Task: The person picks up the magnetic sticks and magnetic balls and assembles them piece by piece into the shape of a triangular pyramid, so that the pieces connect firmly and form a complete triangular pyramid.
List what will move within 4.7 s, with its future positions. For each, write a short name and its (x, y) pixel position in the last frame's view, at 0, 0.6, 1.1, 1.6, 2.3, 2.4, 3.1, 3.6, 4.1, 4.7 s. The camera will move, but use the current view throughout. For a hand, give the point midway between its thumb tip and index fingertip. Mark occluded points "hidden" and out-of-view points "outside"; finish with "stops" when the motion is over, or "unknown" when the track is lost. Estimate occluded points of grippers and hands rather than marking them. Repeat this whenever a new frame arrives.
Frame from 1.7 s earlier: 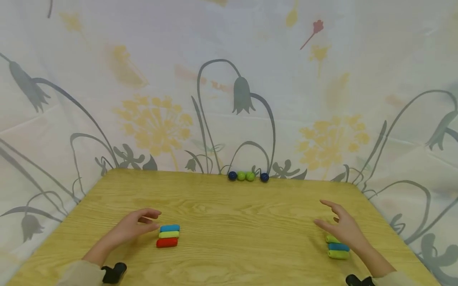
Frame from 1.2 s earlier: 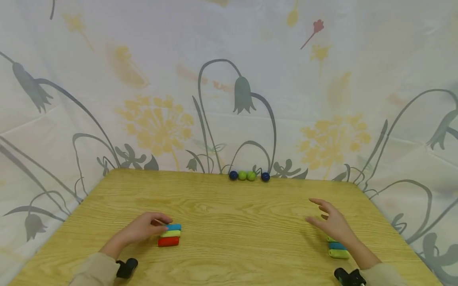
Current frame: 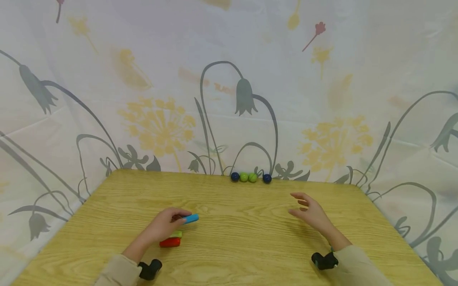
blue magnetic stick: (190, 218) (208, 229) (218, 237) (223, 242) (223, 243) (223, 243) (223, 242) (225, 241) (230, 242) (231, 248)
dark blue magnetic ball: (267, 179) (267, 179) (267, 179) (267, 179) (267, 183) (266, 186) (256, 213) (250, 230) (244, 237) (241, 236)
left hand: (192, 217) (210, 228) (220, 236) (224, 239) (223, 241) (224, 241) (224, 241) (226, 240) (230, 240) (236, 235)
right hand: (291, 200) (287, 192) (281, 186) (277, 181) (266, 180) (266, 184) (257, 214) (252, 231) (245, 237) (250, 231)

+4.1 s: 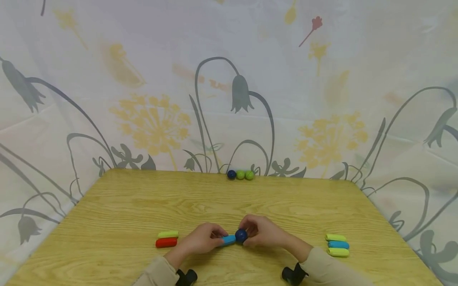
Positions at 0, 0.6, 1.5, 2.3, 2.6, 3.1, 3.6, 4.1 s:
blue magnetic stick: (228, 240) (229, 247) (228, 250) (226, 251) (225, 251) (226, 251) (226, 253) (228, 256)
yellow magnetic stick: (339, 252) (339, 252) (339, 252) (339, 252) (339, 252) (338, 255) (311, 251) (277, 243)
left hand: (228, 238) (233, 233) (241, 233) (238, 233) stops
right hand: (242, 235) (247, 229) (290, 231) (316, 237) (328, 242) (335, 254) (307, 248) (274, 242)

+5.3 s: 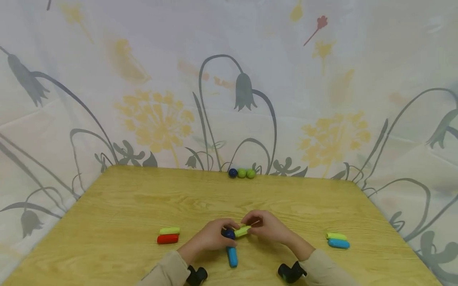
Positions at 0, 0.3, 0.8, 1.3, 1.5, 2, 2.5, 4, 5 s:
green magnetic ball: (251, 173) (251, 173) (251, 173) (251, 173) (251, 173) (251, 173) (260, 200) (258, 232) (257, 232)
left hand: (242, 235) (241, 236) (241, 237) (240, 236) (240, 237) (240, 236) (241, 237) (240, 234) (234, 241)
right hand: (246, 225) (253, 214) (253, 198) (257, 183) (257, 182) (253, 175) (257, 201) (252, 234) (255, 232)

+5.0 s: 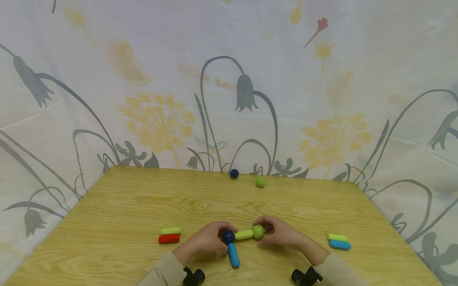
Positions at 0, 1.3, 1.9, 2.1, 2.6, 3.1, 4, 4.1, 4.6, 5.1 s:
blue magnetic stick: (340, 245) (340, 245) (340, 245) (340, 245) (340, 244) (340, 254) (282, 244) (278, 241) (262, 239) (263, 235)
right hand: (256, 232) (298, 237) (321, 240) (327, 241) (338, 244) (334, 251) (278, 241) (274, 238) (258, 233) (259, 225)

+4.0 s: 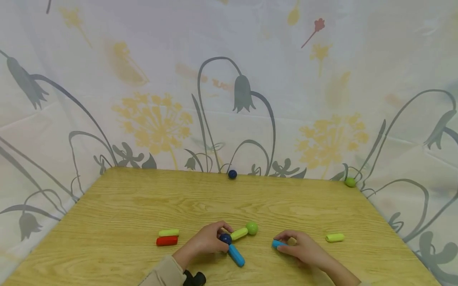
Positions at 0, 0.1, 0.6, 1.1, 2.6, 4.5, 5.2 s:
blue magnetic stick: (281, 245) (277, 242) (260, 240) (261, 236) (256, 244) (257, 243) (257, 248)
green magnetic ball: (350, 182) (350, 182) (350, 182) (350, 182) (350, 182) (337, 202) (277, 261)
left hand: (232, 241) (232, 241) (233, 241) (234, 241) (242, 243) stops
right hand: (277, 241) (272, 239) (256, 234) (258, 226) (308, 201) (329, 199) (273, 257)

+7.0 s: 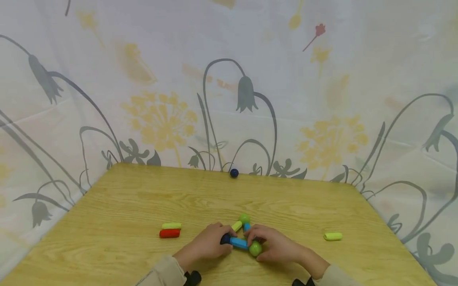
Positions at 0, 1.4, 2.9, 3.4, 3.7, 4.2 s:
yellow magnetic stick: (333, 236) (333, 236) (268, 219) (251, 214) (243, 214) (241, 217)
right hand: (254, 251) (330, 235) (269, 221) (253, 215) (245, 214) (241, 216)

